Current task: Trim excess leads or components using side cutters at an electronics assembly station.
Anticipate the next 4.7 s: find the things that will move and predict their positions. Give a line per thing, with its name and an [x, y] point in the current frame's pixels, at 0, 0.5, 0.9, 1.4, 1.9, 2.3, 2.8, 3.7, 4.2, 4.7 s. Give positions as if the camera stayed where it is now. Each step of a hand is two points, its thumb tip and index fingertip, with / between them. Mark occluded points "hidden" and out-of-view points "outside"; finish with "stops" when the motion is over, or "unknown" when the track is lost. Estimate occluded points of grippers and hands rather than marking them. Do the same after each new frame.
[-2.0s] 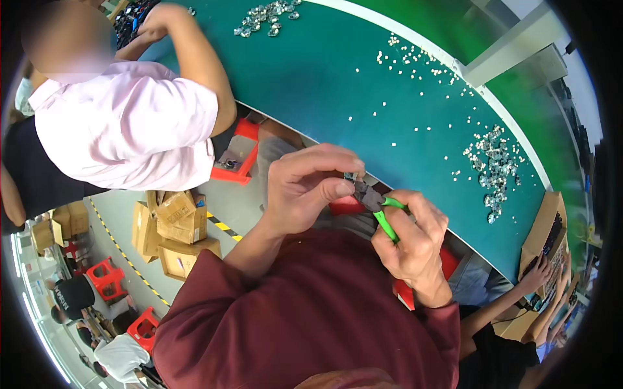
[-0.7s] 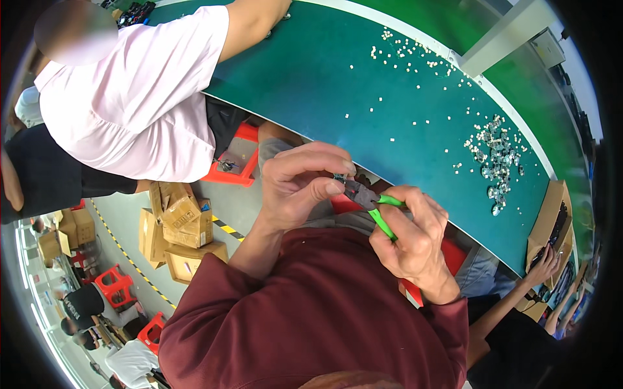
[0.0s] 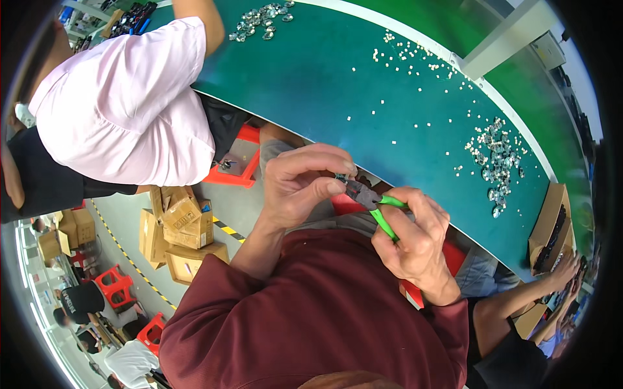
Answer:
small round circuit board: [343, 179] [344, 188] [339, 183] [339, 181] [340, 179] [334, 181] [335, 180] [333, 176] [334, 175] [323, 169]
left hand: [343, 190]/[347, 169] [347, 201]/[351, 179] [340, 195]/[346, 174] [340, 192]/[346, 170] [341, 194]/[348, 170] [324, 197]/[337, 169] [331, 195]/[340, 170] [327, 185]/[338, 166] [329, 184]/[339, 165] unknown

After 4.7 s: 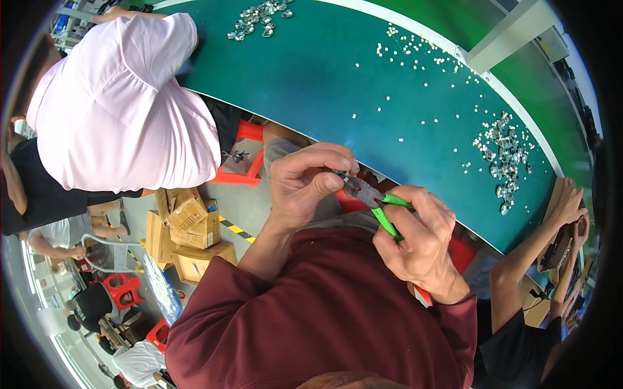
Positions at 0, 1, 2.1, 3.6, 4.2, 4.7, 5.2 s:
green-handled side cutters: [377, 201] [446, 151] hidden [432, 144] [489, 169] [482, 213] [471, 213]
small round circuit board: [329, 170] [308, 158] [271, 31] hidden hidden hidden hidden
bunch of white plastic offcuts: [413, 50] [413, 50] [413, 50] [413, 50] [413, 50] [402, 30] [435, 19]
right hand: [390, 224]/[389, 208] [444, 174]/[443, 163] [442, 186]/[450, 164] [437, 173]/[430, 149] [468, 177]/[472, 160] [463, 203]/[465, 208] [457, 206]/[458, 202]

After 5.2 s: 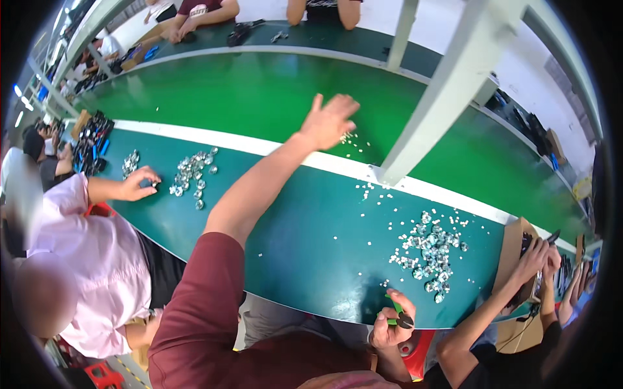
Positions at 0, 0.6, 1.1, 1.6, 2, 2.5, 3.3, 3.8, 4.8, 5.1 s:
green-handled side cutters: [399, 316] [400, 310] [398, 299] [389, 307] [394, 308] [396, 307] [415, 296] [357, 282] [372, 295] [367, 306]
small round circuit board: hidden hidden hidden hidden hidden hidden [387, 296] [335, 295] [335, 298] [335, 308]
bunch of white plastic offcuts: [349, 139] [264, 156] stops
left hand: [350, 125]/[353, 105] [349, 267]/[374, 236] [361, 240]/[375, 201] [330, 150]/[345, 130] [362, 276]/[386, 251] [395, 261]/[418, 236] [379, 298]/[394, 291] [334, 303]/[338, 291] [333, 308]/[342, 286] [331, 318]/[343, 296]
right hand: [383, 315]/[386, 310] [385, 310]/[387, 305] [386, 301]/[387, 297] [381, 305]/[383, 303] [383, 304]/[385, 304] [383, 306]/[386, 302] [389, 304]/[397, 298] [341, 295]/[345, 290] [362, 314]/[360, 297] [355, 316]/[357, 307]

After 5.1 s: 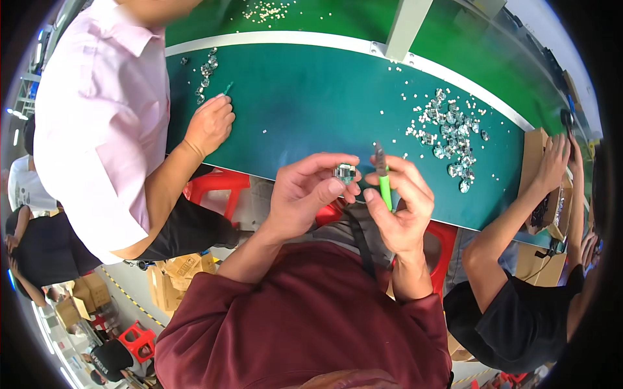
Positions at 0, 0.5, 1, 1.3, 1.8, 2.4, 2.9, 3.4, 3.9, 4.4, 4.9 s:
green-handled side cutters: [384, 176] [376, 168] [385, 188] [377, 195] [357, 199] [353, 205] [349, 209] [332, 248] [321, 276] stops
small round circuit board: [345, 173] [350, 186] [356, 190] [321, 172] [313, 180] [314, 186] [308, 193] [288, 239] [280, 271] stops
left hand: [341, 185]/[353, 159] [344, 195]/[350, 171] [345, 196]/[356, 182] [314, 184]/[325, 158] [307, 196]/[311, 162] [322, 202]/[316, 168] [313, 207]/[314, 179] [294, 255]/[293, 227] [287, 283]/[284, 261] stops
right hand: [371, 191]/[372, 177] [360, 190]/[363, 182] [356, 200]/[364, 188] [362, 204]/[364, 191] [368, 215]/[361, 196] [361, 218]/[361, 210] [356, 221]/[358, 213] [342, 261]/[341, 249] [336, 283]/[332, 272] stops

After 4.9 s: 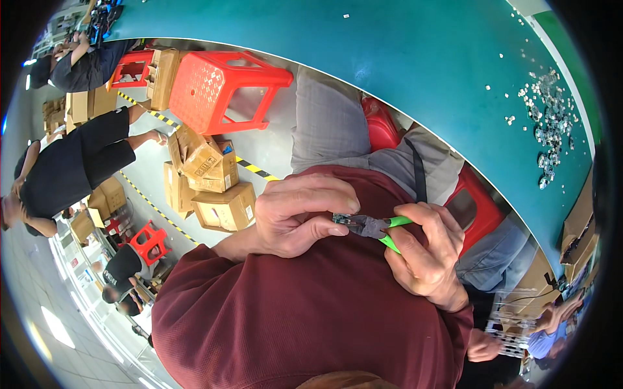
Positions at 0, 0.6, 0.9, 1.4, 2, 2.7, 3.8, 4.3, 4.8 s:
green-handled side cutters: [383, 230] [385, 231] [382, 232] [422, 229] [505, 90] [498, 111] stops
small round circuit board: [342, 219] [346, 223] [342, 225] [344, 212] [315, 34] [353, 40] outside hidden hidden
left hand: [348, 236]/[352, 206] [355, 243]/[357, 208] [351, 243]/[353, 208] [346, 225]/[350, 204] [325, 52]/[291, 24] [361, 55]/[334, 38] outside outside outside
right hand: [395, 241]/[395, 228] [397, 235]/[400, 230] [399, 237]/[398, 231] [413, 235]/[425, 228] [502, 114]/[507, 89] [497, 131]/[501, 112] [492, 129]/[499, 111] [494, 128]/[499, 112] [495, 131]/[500, 116]

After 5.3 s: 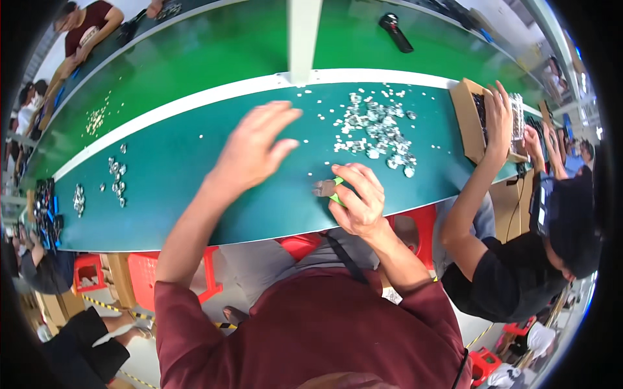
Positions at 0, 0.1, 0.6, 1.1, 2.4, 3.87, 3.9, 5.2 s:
green-handled side cutters: [333, 190] [355, 191] [399, 162] [356, 157] [352, 218] [347, 248] [347, 248] [338, 258]
small round circuit board: hidden hidden hidden hidden [322, 230] [315, 252] [314, 251] [300, 258]
pile of round circuit boards: [378, 128] [378, 128] [364, 138] [337, 137] [328, 141] stops
left hand: [288, 144]/[292, 113] [346, 148]/[357, 114] [356, 144]/[364, 130] [338, 131]/[349, 123] [322, 240]/[316, 224] [320, 266]/[311, 240] [319, 265]/[310, 240] [309, 273]/[292, 248]
right hand: [336, 198]/[338, 186] [353, 197]/[358, 187] [388, 179]/[397, 164] [361, 184]/[368, 167] [336, 243]/[337, 226] [335, 262]/[342, 253] [336, 260]/[343, 252] [357, 267]/[344, 257]

